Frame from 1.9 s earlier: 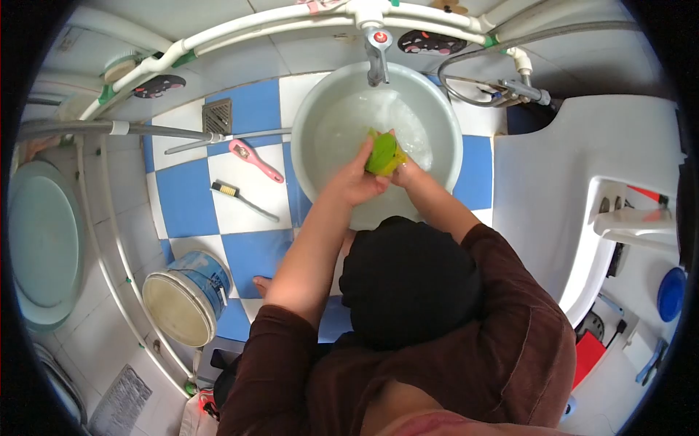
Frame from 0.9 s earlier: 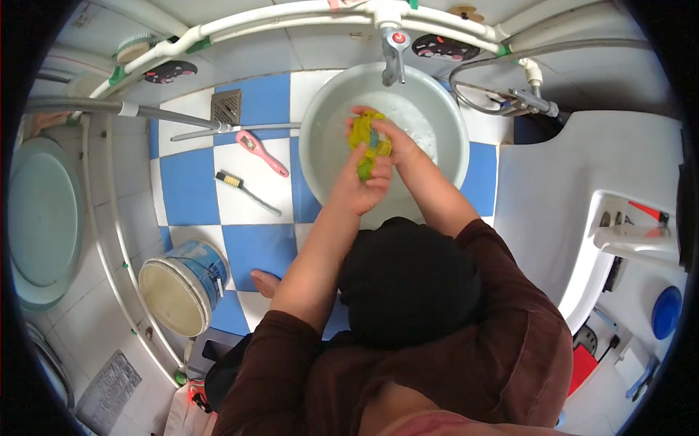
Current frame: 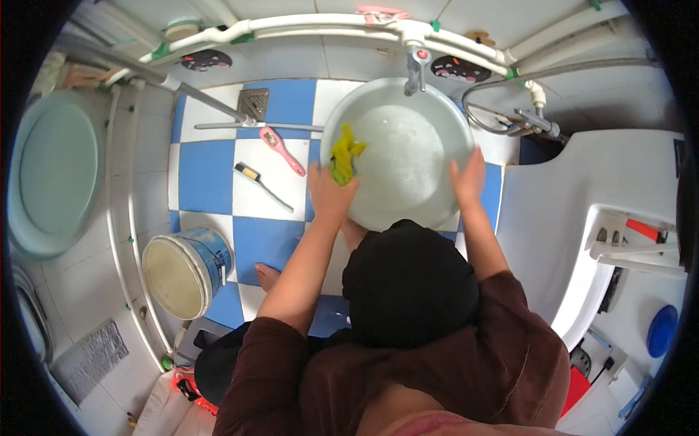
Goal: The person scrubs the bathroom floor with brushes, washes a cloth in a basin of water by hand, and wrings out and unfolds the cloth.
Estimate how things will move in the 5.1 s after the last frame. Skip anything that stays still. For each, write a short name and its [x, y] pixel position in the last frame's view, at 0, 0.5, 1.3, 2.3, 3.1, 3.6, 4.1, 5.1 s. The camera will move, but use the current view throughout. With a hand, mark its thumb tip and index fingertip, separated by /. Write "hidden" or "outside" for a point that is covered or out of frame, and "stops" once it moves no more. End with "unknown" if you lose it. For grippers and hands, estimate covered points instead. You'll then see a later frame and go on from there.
yellow-green cloth: [345, 156] [325, 155] [362, 181] [281, 122] [410, 92] [418, 95] [441, 99] [429, 188]
pale green plastic wash basin: [399, 156] [413, 163] [427, 165] [437, 177] [437, 177] [429, 159] [423, 148] [423, 148]
left hand: [354, 176]/[331, 165] [332, 165]/[335, 167] [366, 182]/[370, 190] [314, 147]/[304, 138] [474, 128]/[452, 128] [483, 130]/[457, 133] [493, 161]/[471, 148] [441, 134]/[419, 119]
right hand: [449, 160]/[469, 147] [490, 137]/[485, 131] [458, 71]/[466, 62] [474, 80]/[500, 40] unknown

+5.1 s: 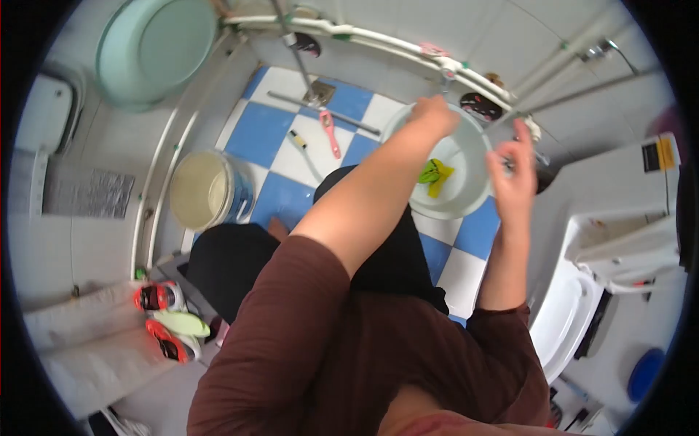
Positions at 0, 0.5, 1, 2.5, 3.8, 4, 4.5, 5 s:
left hand: [450, 115]/[439, 108] [456, 116]/[440, 108] [459, 115]/[442, 108] [417, 74]/[413, 73] [275, 132]/[271, 133] stops

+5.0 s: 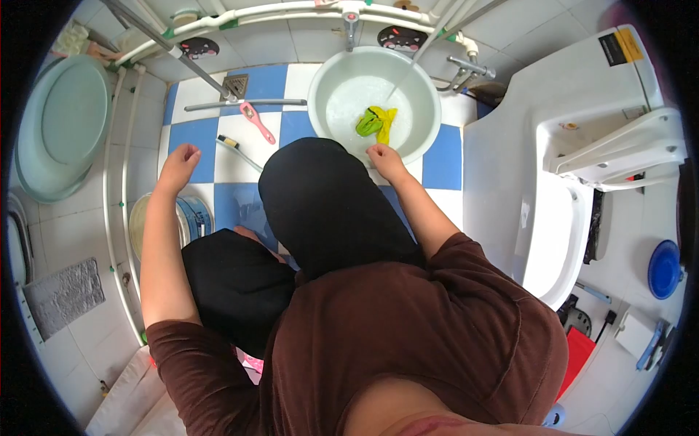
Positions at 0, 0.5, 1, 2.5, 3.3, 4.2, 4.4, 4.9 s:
yellow-green cloth: [377, 122] [377, 122] [377, 122] [369, 120] [355, 102] [359, 103] [358, 103] [345, 105]
left hand: [198, 153]/[195, 153] [200, 152]/[197, 153] [201, 152]/[197, 152] [346, 108]/[347, 112] [339, 105]/[337, 111] [343, 106]/[337, 107] [349, 117]/[342, 116] [334, 100]/[343, 108]
right hand: [368, 151]/[369, 154] [368, 152]/[370, 155] [368, 152]/[368, 155] [381, 116]/[385, 109] [366, 104]/[373, 91] [395, 113]/[402, 106] [376, 111]/[384, 98] [347, 104]/[347, 103]

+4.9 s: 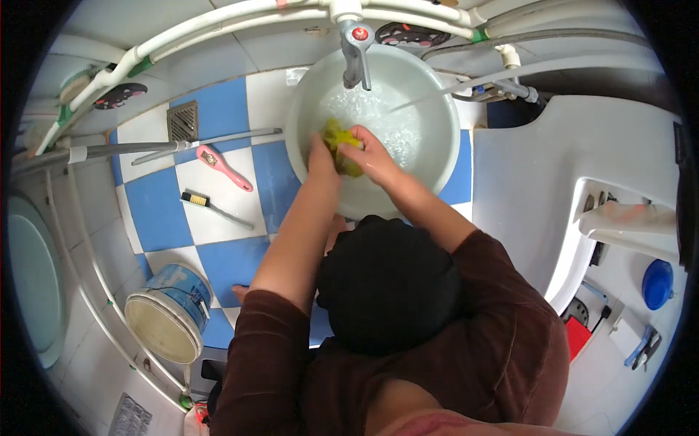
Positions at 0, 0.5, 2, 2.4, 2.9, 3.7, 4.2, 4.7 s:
yellow-green cloth: [342, 147] [349, 127] [352, 138] [342, 159] [337, 131] [333, 143] [339, 134] [344, 147]
left hand: [322, 134]/[333, 137] [325, 140]/[328, 141] [341, 154]/[325, 148] [326, 134]/[334, 135] [323, 134]/[331, 135] [322, 137]/[333, 134] [340, 152]/[335, 149] [328, 139]/[327, 138]
right hand: [344, 145]/[343, 142] [345, 152]/[345, 142] [379, 135]/[376, 127] [341, 144]/[336, 139] [338, 161]/[338, 158] [342, 163]/[341, 156] [367, 143]/[367, 139] [360, 136]/[364, 130]

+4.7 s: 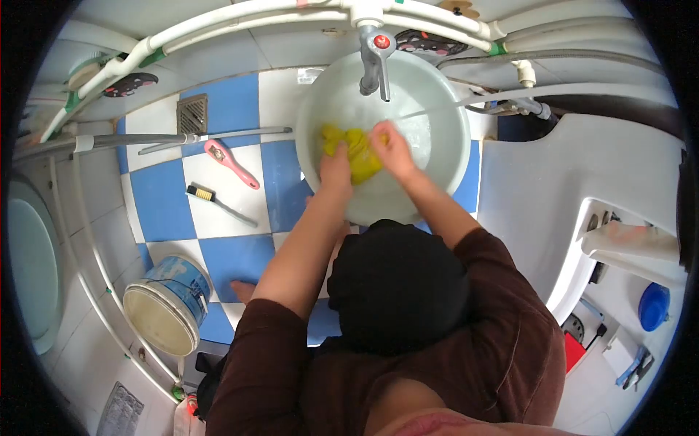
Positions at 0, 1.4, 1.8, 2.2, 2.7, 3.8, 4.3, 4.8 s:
yellow-green cloth: [355, 152] [364, 139] [353, 148] [370, 131] [368, 154] [364, 152] [381, 179] [381, 179]
left hand: [339, 142]/[338, 141] [348, 154]/[345, 152] [344, 152]/[342, 155] [337, 155]/[335, 163] [291, 179]/[301, 173] [256, 239]/[268, 233] [270, 228]/[278, 223] [268, 220]/[276, 217]
right hand: [371, 142]/[375, 136] [384, 152]/[388, 145] [363, 158]/[366, 146] [381, 157]/[386, 147] [403, 151]/[398, 142] [387, 173]/[386, 165] [602, 176]/[596, 143] unknown

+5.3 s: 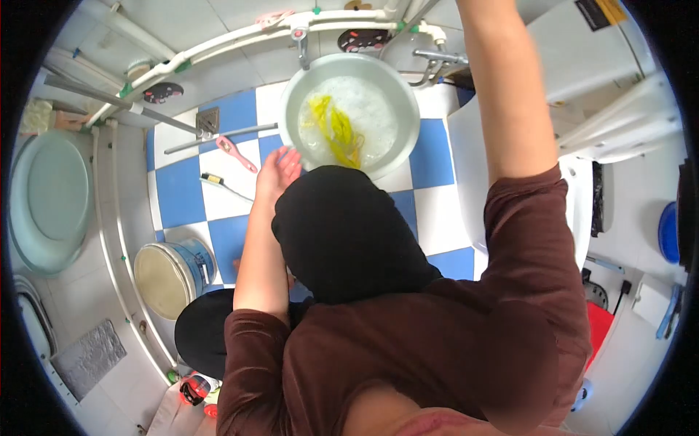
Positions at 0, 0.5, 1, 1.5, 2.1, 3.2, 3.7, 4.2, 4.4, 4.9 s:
yellow-green cloth: [336, 131] [332, 139] [319, 137] [322, 122] [329, 117] [336, 104] [313, 118] [319, 120] [326, 125] [323, 115]
left hand: [279, 148]/[289, 146] [317, 128]/[323, 135] [308, 124]/[321, 124] [306, 119]/[319, 121] [313, 127]/[312, 132] [314, 123]/[311, 126] [305, 119]/[316, 120] [308, 126]/[316, 129] [306, 114]/[311, 117] [315, 123]/[312, 132]
right hand: outside [320, 119]/[319, 103] [313, 118]/[318, 120] [321, 126]/[320, 124] [345, 118]/[350, 113] [352, 106]/[357, 98] [309, 130]/[314, 121] [323, 123]/[328, 122] [332, 116]/[335, 113] [338, 114]/[340, 111]

